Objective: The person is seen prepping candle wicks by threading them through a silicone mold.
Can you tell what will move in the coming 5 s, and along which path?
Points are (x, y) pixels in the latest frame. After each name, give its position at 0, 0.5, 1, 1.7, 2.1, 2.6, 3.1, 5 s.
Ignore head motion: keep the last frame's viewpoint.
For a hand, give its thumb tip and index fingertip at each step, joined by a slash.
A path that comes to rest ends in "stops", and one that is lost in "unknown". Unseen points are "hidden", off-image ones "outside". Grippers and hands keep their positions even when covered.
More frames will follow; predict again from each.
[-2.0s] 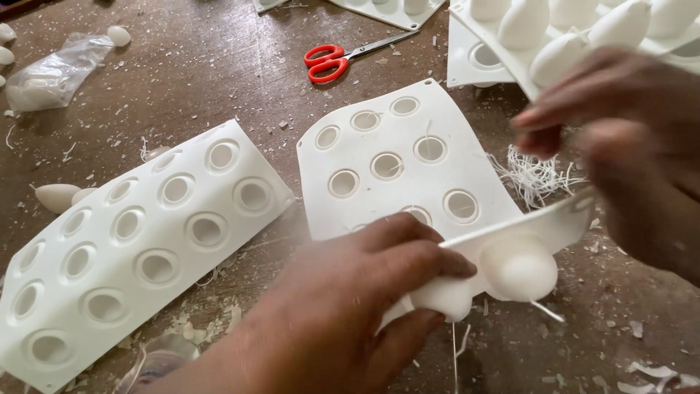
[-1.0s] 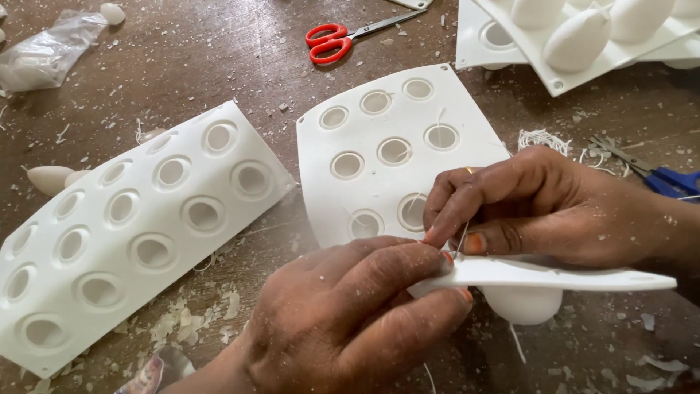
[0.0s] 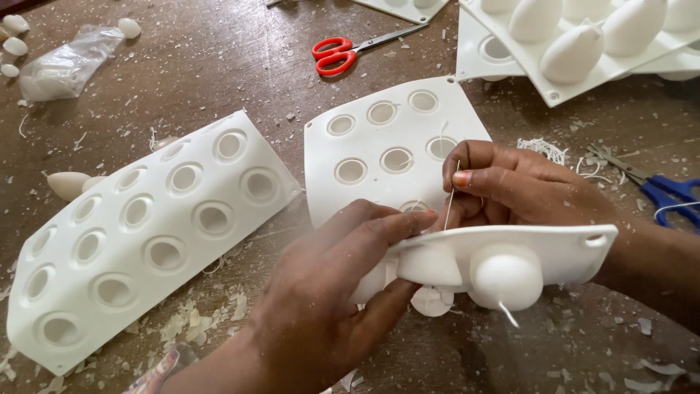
white silicone mold with round cavities: (421, 202) (418, 213) (420, 218) (435, 247) (429, 248) (419, 238) (424, 226) hidden
long metal needle: (451, 199) (456, 197) (462, 188) (515, 112) hidden hidden hidden hidden
short white wick: (440, 295) (466, 330) (466, 335) (454, 304) (454, 304) (454, 304) (454, 304) hidden
left hand: (414, 287)/(426, 215) (426, 300)/(420, 203) (432, 305)/(425, 208) (418, 303)/(420, 227) (329, 189)/(319, 143) (331, 201)/(327, 156) (334, 204)/(343, 153) (346, 240)/(358, 195)
right hand: (466, 179)/(450, 190) (464, 176)/(453, 190) (476, 158)/(461, 171) (549, 54)/(526, 82) (521, 112)/(502, 122) (465, 175)/(479, 142) (469, 125)/(455, 129) unknown

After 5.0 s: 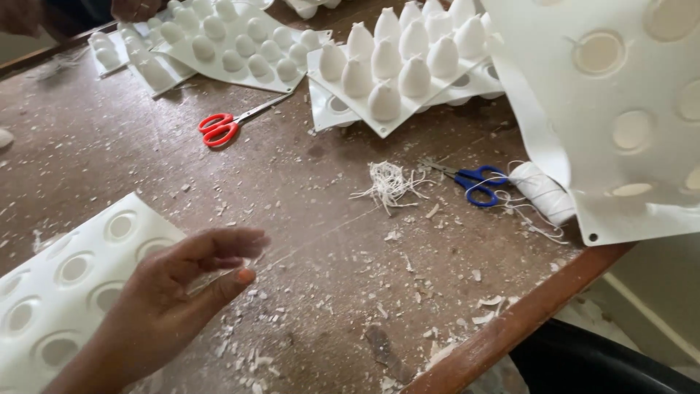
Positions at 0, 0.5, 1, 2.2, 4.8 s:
white silicone mold with pointed cavities: (77, 290) (74, 322) (85, 280) (253, 255) (256, 225)
left hand: (245, 279)/(255, 237) (171, 321)/(113, 243) (105, 251)/(84, 219) (65, 289)/(77, 241) (3, 212)/(4, 212)

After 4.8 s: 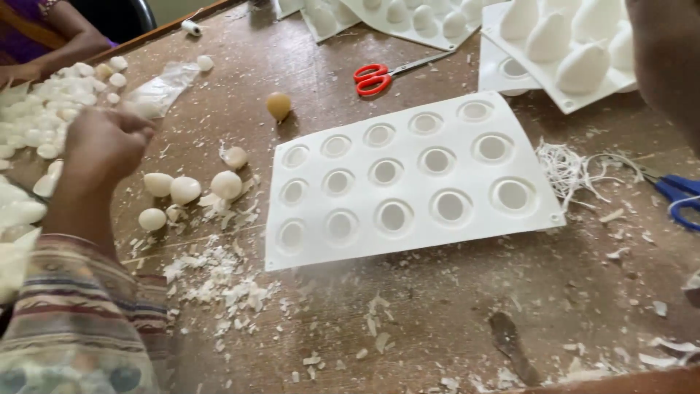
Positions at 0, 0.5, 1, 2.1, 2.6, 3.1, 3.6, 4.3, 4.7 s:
white silicone mold with pointed cavities: (399, 177) (399, 177) (399, 177) (337, 183) stops
long metal needle: hidden hidden hidden hidden hidden (469, 263) (458, 260) (456, 269) (441, 252)
short white wick: hidden hidden hidden hidden hidden hidden hidden (580, 122) (492, 267)
left hand: (161, 133)/(161, 134) (208, 152)/(199, 155) (520, 189)/(517, 184) (430, 303)/(404, 190) (447, 283)/(437, 253) (448, 282)/(455, 269) (463, 295)/(467, 274) (456, 293)/(461, 260) (462, 293)/(459, 262)

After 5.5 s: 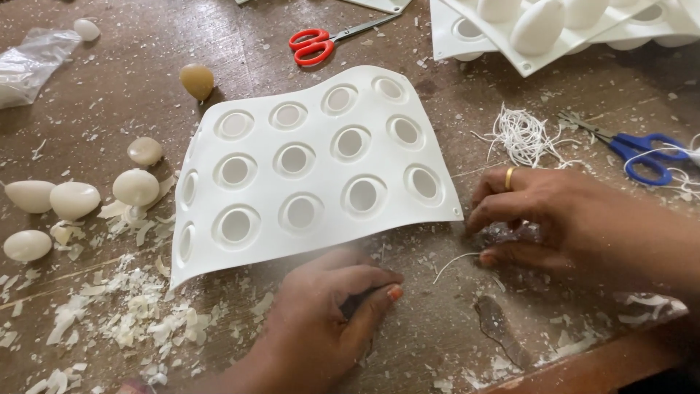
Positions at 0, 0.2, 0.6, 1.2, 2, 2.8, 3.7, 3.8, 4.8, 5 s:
long metal needle: (381, 268) (381, 275) (389, 276) (395, 286) hidden (412, 280) (425, 281) (424, 281) (430, 279) (430, 278)
short white wick: (452, 263) (447, 268) (437, 275) (436, 286) (414, 263) (417, 242) (433, 247) stops
left hand: (392, 297)/(390, 290) (393, 296)/(396, 284) (397, 292)/(402, 276) (413, 304)/(410, 284) (397, 277)/(400, 279) (415, 297)/(401, 264) (427, 301)/(435, 277) (427, 301)/(435, 277) (431, 306)/(440, 284) (432, 306)/(439, 285)
right hand: (484, 263)/(469, 250) (478, 262)/(470, 256) (451, 276)/(446, 268) (458, 278)/(442, 251) (420, 289)/(404, 267) (437, 253)/(437, 237) (453, 264)/(446, 252) (447, 264)/(445, 254) (442, 267)/(441, 267) (442, 265)/(441, 264)

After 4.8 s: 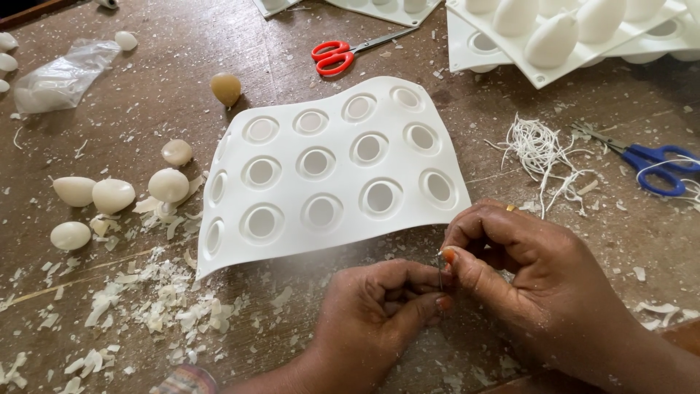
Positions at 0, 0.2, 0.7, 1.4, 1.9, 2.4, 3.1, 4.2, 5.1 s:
long metal needle: (441, 279) (440, 278) (440, 281) (429, 272) (420, 265) (422, 286) (424, 318) hidden hidden
short white wick: (442, 253) (442, 253) (443, 258) (433, 273) (437, 275) (442, 277) (447, 249) (447, 250) (464, 278)
left hand: (441, 305)/(451, 284) (442, 305)/(449, 285) (440, 303)/(449, 285) (429, 290)/(430, 278) (423, 281)/(414, 295) (421, 274)/(420, 300) (433, 300)/(449, 285) (438, 298)/(452, 286) (438, 306)/(457, 298)
right hand: (452, 267)/(452, 267) (452, 265)/(451, 265) (465, 262)/(448, 253) (457, 286)/(447, 266) (447, 307)/(431, 274) (457, 300)/(463, 285) (462, 265)/(463, 260) (459, 266)/(464, 263) (470, 260)/(450, 244)

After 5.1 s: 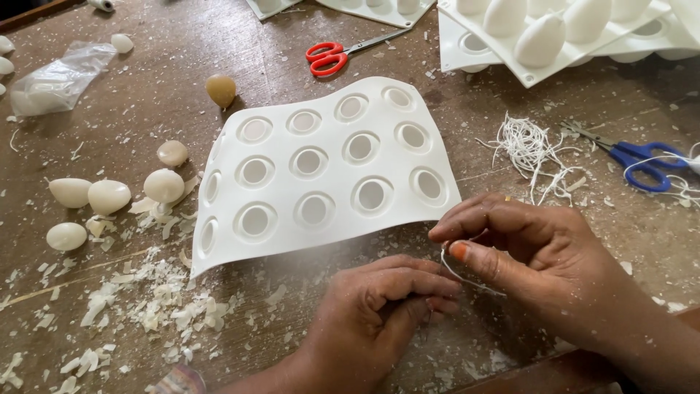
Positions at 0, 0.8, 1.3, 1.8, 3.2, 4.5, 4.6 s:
white silicone mold with pointed cavities: (320, 171) (320, 171) (320, 171) (320, 171) (335, 190) (330, 184) (330, 184)
long metal needle: hidden hidden hidden hidden (540, 194) (512, 209) (512, 210)
short white wick: (459, 275) (455, 276) (452, 256) (448, 278) (642, 195) (621, 241) (620, 242)
left hand: (433, 303)/(452, 294) (432, 306)/(454, 294) (431, 303)/(446, 296) (412, 300)/(441, 290) (407, 164)/(399, 152) (444, 213)/(454, 173) (445, 214)/(455, 172)
right hand: (465, 257)/(445, 241) (473, 253)/(471, 255) (454, 277)/(433, 249) (465, 268)/(440, 264) (649, 182)/(604, 182) (576, 219)/(558, 211) (572, 220)/(548, 217)

